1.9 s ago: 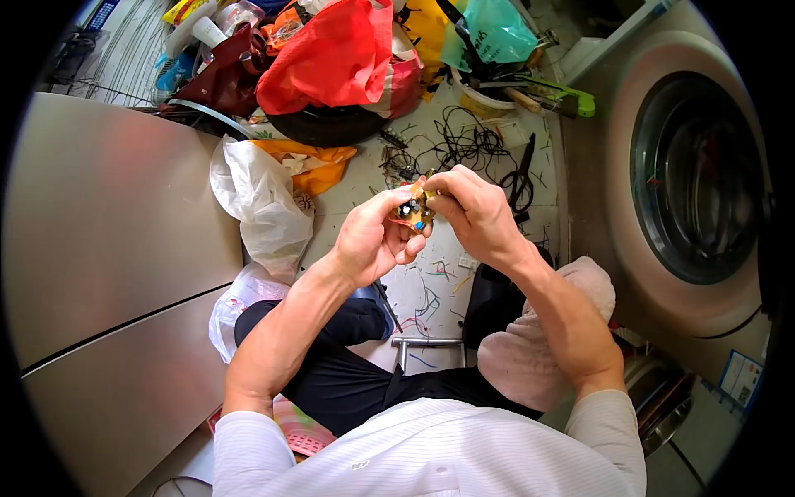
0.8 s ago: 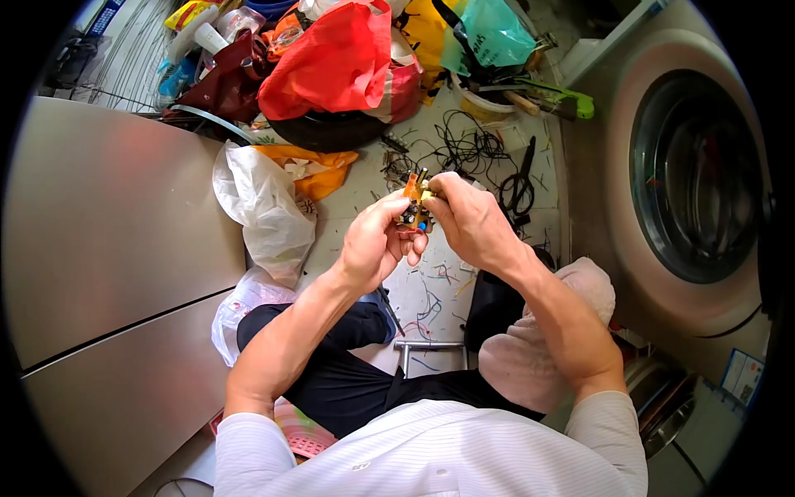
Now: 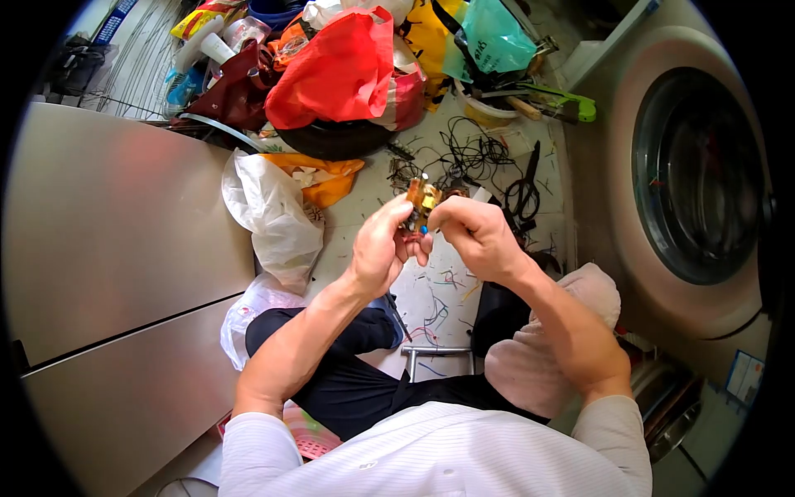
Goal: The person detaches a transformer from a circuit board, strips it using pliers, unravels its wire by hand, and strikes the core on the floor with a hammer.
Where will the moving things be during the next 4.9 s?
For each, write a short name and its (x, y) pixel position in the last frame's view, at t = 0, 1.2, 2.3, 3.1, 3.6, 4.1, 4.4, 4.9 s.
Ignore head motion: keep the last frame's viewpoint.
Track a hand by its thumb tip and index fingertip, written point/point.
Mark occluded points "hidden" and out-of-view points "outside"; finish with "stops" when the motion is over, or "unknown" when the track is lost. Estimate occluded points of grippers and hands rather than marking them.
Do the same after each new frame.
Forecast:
small brown circuit board: (419, 210) (422, 211) (419, 214) (412, 219) (411, 219) (413, 223) (414, 225) (421, 228)
left hand: (403, 202)/(430, 200) (413, 205)/(435, 208) (406, 205)/(429, 209) (408, 205)/(426, 212) (403, 197)/(424, 203) (409, 202)/(427, 207) (407, 202)/(426, 211) (415, 205)/(433, 223)
right hand: (443, 228)/(432, 216) (439, 209)/(440, 204) (439, 198)/(428, 204) (422, 211)/(429, 207) (436, 204)/(430, 204) (427, 208)/(435, 205) (437, 212)/(437, 209) (438, 194)/(438, 200)

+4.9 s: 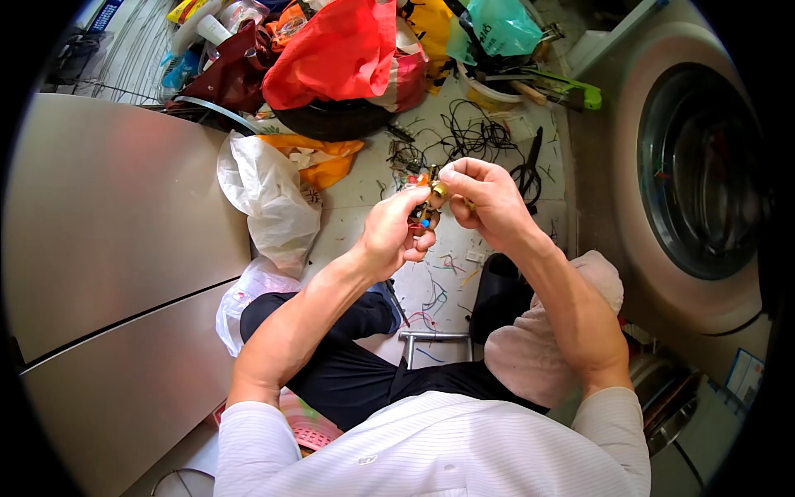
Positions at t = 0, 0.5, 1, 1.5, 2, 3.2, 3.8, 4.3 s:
small brown circuit board: (424, 209) (410, 202) (413, 202) (409, 188) (411, 196) (407, 190) (408, 201) (402, 183)
small yellow transformer: (440, 190) (423, 179) (427, 182) (423, 179) (423, 184) (423, 186) (422, 196) (417, 181)
left hand: (418, 185)/(437, 204) (398, 177)/(422, 190) (406, 178)/(429, 190) (403, 176)/(425, 173) (401, 175)/(426, 171) (408, 183)/(419, 185) (405, 182)/(422, 180) (397, 167)/(416, 168)
right hand: (443, 173)/(443, 179) (438, 182)/(433, 190) (422, 193)/(426, 194) (420, 210)/(419, 198) (427, 201)/(435, 198) (438, 187)/(430, 191) (450, 269)/(451, 273) (446, 255)/(447, 255)

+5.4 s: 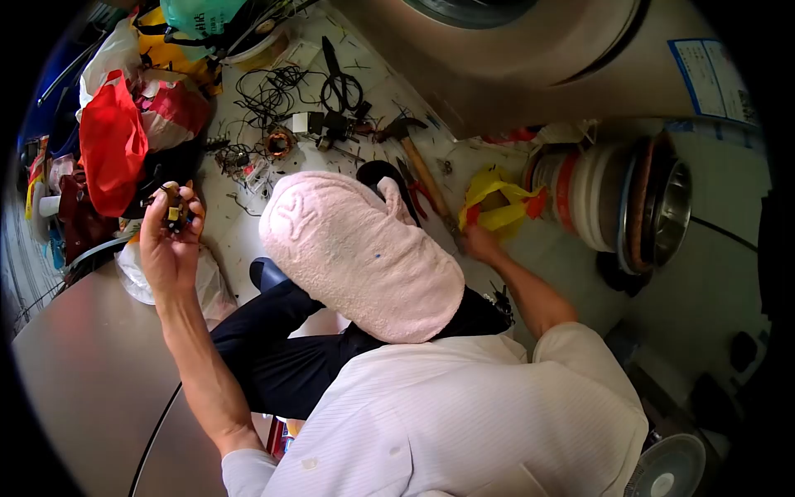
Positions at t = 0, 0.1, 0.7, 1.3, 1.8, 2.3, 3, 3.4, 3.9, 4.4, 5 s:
small brown circuit board: (173, 209) (178, 206) (206, 180) (178, 189) (138, 238) (142, 231) (158, 235) (153, 239) (158, 247) (148, 256) (153, 253)
small yellow transformer: (174, 214) (179, 208) (208, 177) (177, 173) (141, 229) (146, 223) (167, 232) (163, 240) (165, 244) (152, 248) (139, 215)
red-handled long-nose pliers: (415, 189) (415, 189) (417, 182) (437, 102) (146, 198) (178, 175) (213, 198) (208, 211) (214, 203) (203, 201) (197, 186)
left hand: (156, 199)/(171, 186) (162, 195)/(179, 182) (186, 162)/(208, 155) (156, 185)/(176, 159) (129, 234)/(132, 213) (136, 230)/(142, 211) (157, 236)/(162, 211) (155, 241)/(162, 226) (156, 247)/(164, 235) (142, 255)/(146, 226) (139, 246)/(144, 229)
right hand: (463, 237)/(466, 236) (453, 243)/(456, 242) (422, 201)/(427, 197) (424, 138)/(392, 124) (152, 254)/(137, 232) (179, 192)/(180, 186) (218, 208)/(227, 195) (204, 231)/(225, 232) (214, 217)/(218, 205) (202, 216)/(196, 207) (192, 207)/(199, 204)

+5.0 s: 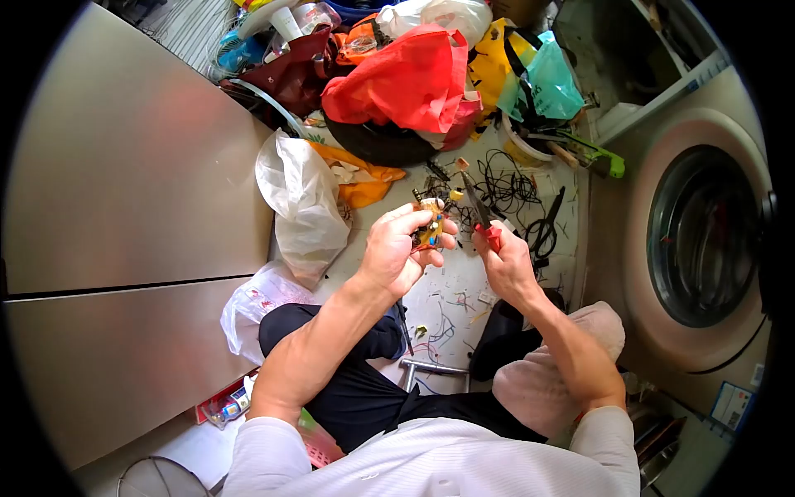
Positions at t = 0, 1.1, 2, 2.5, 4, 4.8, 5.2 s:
small brown circuit board: (427, 229) (413, 203) (418, 197) (434, 202) (432, 194) (421, 199) (422, 201)
small yellow transformer: (456, 195) (421, 226) (426, 227) (443, 239) (434, 234) (432, 238) (444, 239)
red-handled long-nose pliers: (488, 227) (475, 247) (491, 240) (491, 237) (482, 237) (482, 241) (492, 240)
left hand: (425, 209)/(439, 203) (414, 200)/(419, 177) (414, 214)/(424, 166) (433, 218)/(440, 167) (440, 217)/(444, 171) (402, 183)/(429, 173) (408, 188)/(430, 176)
right hand: (476, 237)/(479, 240) (476, 252)/(477, 236) (498, 247)/(496, 240) (497, 242)/(499, 239) (480, 255)/(485, 259) (479, 250)/(488, 240) (488, 251)/(499, 242)

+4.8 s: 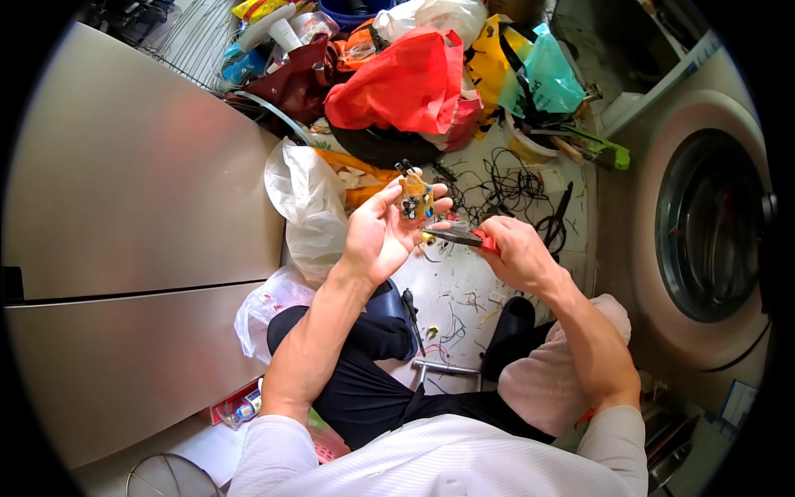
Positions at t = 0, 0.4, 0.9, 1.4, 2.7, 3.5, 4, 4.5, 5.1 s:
small brown circuit board: (416, 200) (418, 202) (429, 216) (436, 207) (447, 209) (409, 259) (400, 240) (388, 214) (388, 214)
small yellow transformer: (429, 239) (441, 239) (449, 232) (454, 222) (490, 184) (478, 200) (462, 209) (461, 227) (454, 219)
red-handled long-nose pliers: (481, 240) (490, 238) (498, 238) (503, 229) (532, 206) (528, 215) (515, 223) (506, 220) (504, 211)
left hand: (396, 185)/(423, 175) (403, 191)/(425, 177) (423, 191)/(439, 185) (431, 203)/(436, 186) (437, 214)/(444, 195) (409, 257)/(408, 252) (438, 222)/(446, 189) (455, 228)/(466, 217) (445, 220)/(455, 208)
right hand: (478, 249)/(486, 238) (487, 249)/(497, 240) (492, 248)/(504, 241) (496, 240)/(507, 233) (521, 214)/(530, 212) (518, 222)/(528, 219) (510, 233)/(521, 229) (499, 231)/(512, 228) (493, 223)/(495, 231)

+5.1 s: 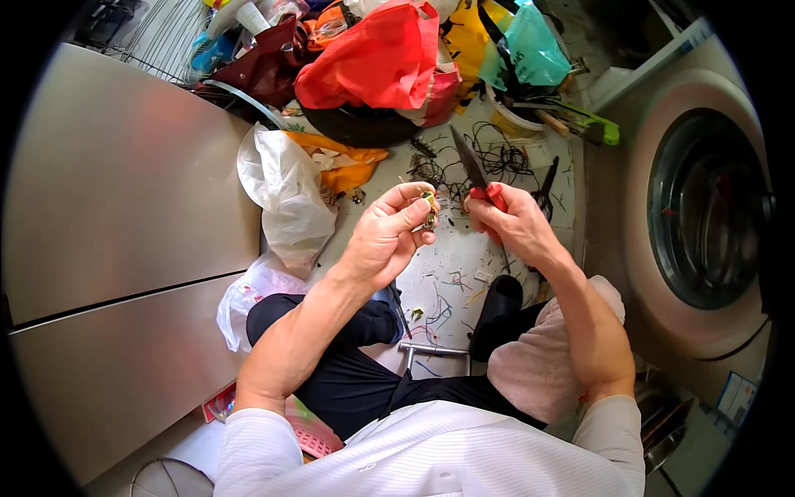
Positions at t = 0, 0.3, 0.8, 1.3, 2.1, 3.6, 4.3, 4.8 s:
small yellow transformer: (429, 201) (446, 201) (446, 195) (439, 195) (450, 209) (382, 174) (398, 190) (394, 194)
red-handled long-nose pliers: (484, 190) (476, 194) (494, 190) (493, 185) (486, 194) (468, 234) (476, 225) (466, 238)
left hand: (418, 203)/(429, 189) (438, 205)/(445, 193) (430, 192)/(441, 188) (428, 192)/(438, 183) (449, 213)/(454, 211) (403, 187)/(407, 181) (404, 192)/(405, 183) (402, 197)/(404, 190)
right hand: (472, 203)/(474, 212) (456, 218)/(462, 224) (473, 215)/(467, 213) (474, 207)/(466, 206) (463, 216)/(460, 209) (465, 249)/(468, 242) (468, 240)/(470, 241) (459, 253)/(463, 264)

